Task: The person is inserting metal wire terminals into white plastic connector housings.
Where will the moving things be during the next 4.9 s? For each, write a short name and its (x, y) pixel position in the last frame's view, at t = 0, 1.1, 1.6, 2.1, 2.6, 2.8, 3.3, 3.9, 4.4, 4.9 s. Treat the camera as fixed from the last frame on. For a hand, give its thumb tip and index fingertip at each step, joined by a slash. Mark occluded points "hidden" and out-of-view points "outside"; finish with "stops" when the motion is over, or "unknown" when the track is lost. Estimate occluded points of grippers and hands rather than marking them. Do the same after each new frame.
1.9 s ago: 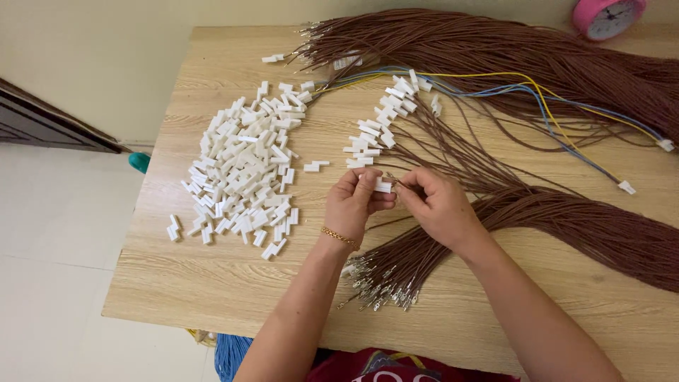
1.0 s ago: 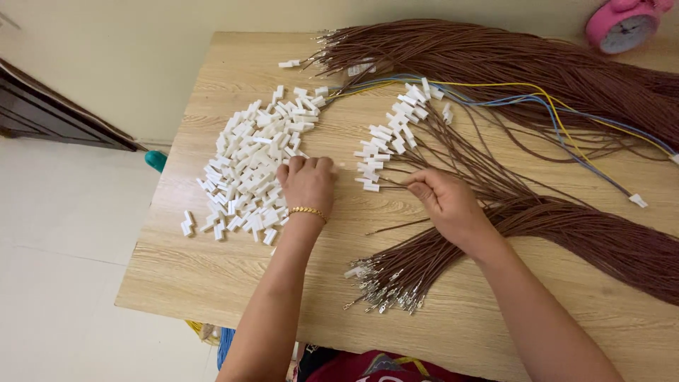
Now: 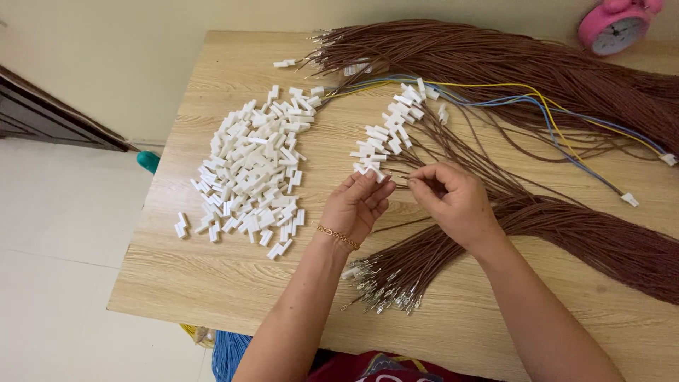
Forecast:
white connector housing: (375, 173) (369, 176) (371, 187) (375, 190) (378, 190) (377, 188) (367, 191) (367, 191) (367, 191) hidden
white connector housing: hidden hidden hidden hidden hidden hidden hidden (301, 158) (354, 174) (386, 195)
brown wire with metal terminal: (406, 177) (400, 187) (401, 188) (402, 193) (399, 196) (396, 197) (388, 193) (388, 193) (388, 193) hidden
brown wire with metal terminal: (388, 227) (388, 227) (388, 227) (388, 227) (388, 227) (388, 227) (388, 227) (385, 226) (406, 199) (397, 190)
left hand: (368, 175)/(371, 175) (369, 169)/(368, 174) (364, 168)/(369, 179) (369, 170)/(376, 180) (386, 176)/(386, 184) (387, 175)/(387, 184) (323, 158)/(310, 140) (308, 161)/(303, 145) (341, 175)/(345, 170) (374, 189)/(380, 183)
right hand: (413, 185)/(414, 180) (407, 194)/(412, 191) (409, 194)/(416, 190) (407, 200)/(411, 192) (403, 200)/(409, 194) (399, 200)/(406, 197) (394, 199)/(400, 183) (394, 220)/(402, 219) (407, 195)/(410, 195) (403, 198)/(403, 190)

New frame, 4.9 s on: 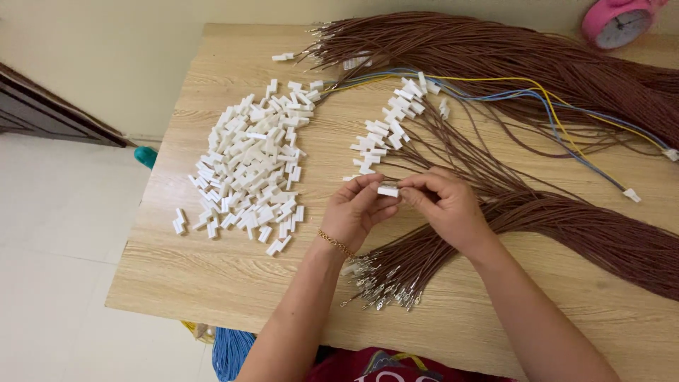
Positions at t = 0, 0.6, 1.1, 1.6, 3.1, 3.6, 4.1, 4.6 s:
white connector housing: (386, 191) (375, 183) (375, 183) (377, 184) (372, 180) stops
left hand: (374, 185)/(380, 179) (361, 180)/(370, 168) (371, 182)/(370, 167) (373, 184)/(371, 167) (300, 181)/(297, 177) (313, 215)/(308, 214) (296, 215)/(302, 211) (326, 241)/(313, 217)
right hand: (403, 194)/(404, 186) (406, 194)/(407, 189) (407, 197)/(410, 190) (406, 199)/(413, 194) (388, 232)/(388, 226) (389, 242)/(396, 240) (404, 210)/(407, 209) (400, 210)/(395, 202)

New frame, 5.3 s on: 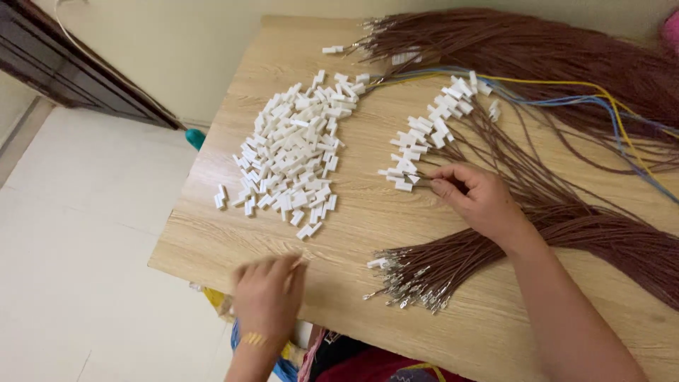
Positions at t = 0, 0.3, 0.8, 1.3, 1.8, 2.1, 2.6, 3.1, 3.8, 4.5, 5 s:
white connector housing: hidden hidden (349, 186) (383, 174) (412, 165) (417, 167) (409, 164) (409, 160) (408, 163) stops
brown wire with metal terminal: (425, 177) (441, 160) (439, 167) (442, 169) (446, 168) (444, 170) (442, 173) (440, 172) (445, 174) (439, 176) (435, 177)
left hand: (302, 267)/(294, 257) (331, 223)/(321, 205) (352, 197)/(347, 188) (383, 184)/(382, 161) (402, 160)/(409, 146) (408, 162)/(412, 147) (406, 162)/(400, 157) (408, 168)/(415, 156) (406, 167)/(407, 163) (414, 171)/(414, 170) (417, 171)/(418, 169)
right hand: (434, 187)/(432, 179) (451, 172)/(448, 164) (446, 176)/(447, 169) (451, 178)/(452, 173) (453, 175)/(456, 171) (453, 176)/(454, 174) (449, 181)/(451, 179) (449, 178)/(452, 176) (452, 179)/(461, 177) (444, 181)/(454, 178) (439, 180)/(444, 176)

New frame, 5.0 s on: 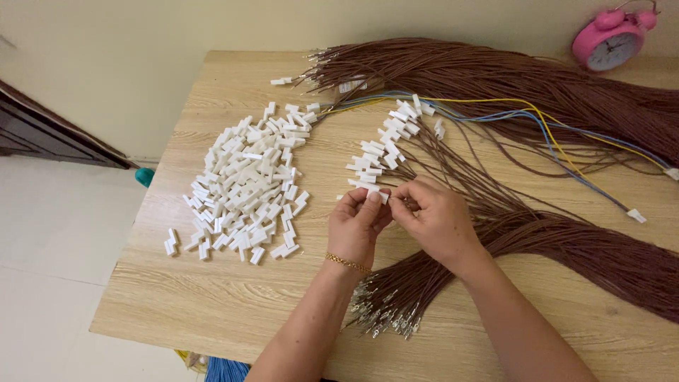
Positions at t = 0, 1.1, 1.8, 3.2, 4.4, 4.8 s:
white connector housing: (300, 201) (298, 197) (322, 195) (350, 191) (359, 187) (361, 187)
brown wire with metal terminal: hidden (377, 236) (390, 192) (383, 205) (391, 199) (392, 200)
brown wire with metal terminal: hidden hidden (390, 203) (383, 215) (373, 225) (375, 226)
left hand: (374, 193)/(375, 191) (303, 207)/(288, 201) (325, 199)/(317, 187) (342, 187)/(350, 174) (356, 186)/(358, 172) (359, 191)/(358, 171)
right hand: (393, 201)/(397, 197) (395, 240)/(397, 237) (398, 209)/(398, 199) (387, 218)/(377, 207) (394, 208)/(398, 210) (395, 208)/(400, 207)

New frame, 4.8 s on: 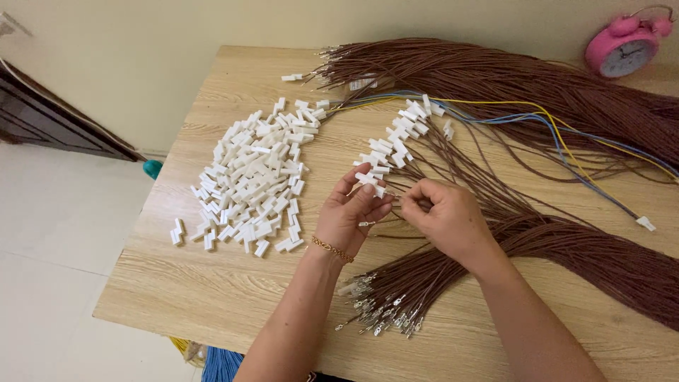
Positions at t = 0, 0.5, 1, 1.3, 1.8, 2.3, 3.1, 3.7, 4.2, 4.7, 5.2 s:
white connector housing: (370, 184) (377, 189) (378, 185) (376, 185) (382, 173) hidden hidden hidden hidden hidden hidden
white connector housing: hidden hidden hidden hidden hidden hidden (294, 223) (349, 175) (364, 185) (365, 186) (373, 189)
brown wire with metal terminal: (400, 197) (398, 199) (396, 196) (395, 196) (403, 179) hidden hidden hidden hidden hidden hidden
brown wire with metal terminal: (383, 222) (385, 225) (383, 220) (381, 217) (401, 188) (408, 175) (394, 190) (393, 191) (392, 195) stops
left hand: (368, 187)/(367, 168) (378, 193)/(376, 175) (377, 189)/(375, 173) (375, 187)/(374, 172) (369, 177)/(358, 158) (312, 224)/(306, 217) (309, 227)/(289, 217) (349, 181)/(352, 180) (357, 180)/(361, 180) (360, 183)/(361, 180) (371, 187)/(369, 186)
right hand: (403, 205)/(408, 205) (400, 203)/(407, 205) (397, 199)/(401, 200) (399, 198)/(401, 186) (409, 192)/(409, 186) (414, 184)/(412, 179) (399, 197)/(396, 194) (399, 199)/(396, 197) (397, 201)/(399, 198) stops

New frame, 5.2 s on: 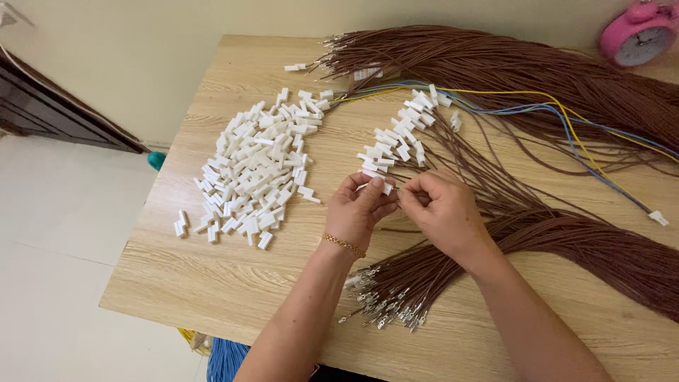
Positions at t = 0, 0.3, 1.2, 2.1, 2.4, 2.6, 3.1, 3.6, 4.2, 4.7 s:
white connector housing: (322, 250) (322, 250) (318, 237) outside (266, 282) (336, 196) (368, 177) (367, 177) (372, 177) (373, 178)
brown wire with metal terminal: (396, 230) (396, 230) (387, 235) (390, 215) (393, 212) (401, 195) (407, 184) stops
left hand: (376, 180)/(374, 179) (382, 181)/(378, 178) (325, 246)/(313, 236) outside/(239, 370) (276, 292)/(278, 269) (337, 198)/(343, 186) (363, 176)/(374, 173) (365, 173)/(369, 167) (368, 168)/(375, 171) (369, 168)/(374, 174)
right hand: (403, 195)/(409, 193) (403, 193)/(408, 192) (387, 234)/(400, 235) (396, 219)/(405, 217) (395, 216)/(398, 215) (406, 202)/(407, 199) (413, 194)/(414, 192) stops

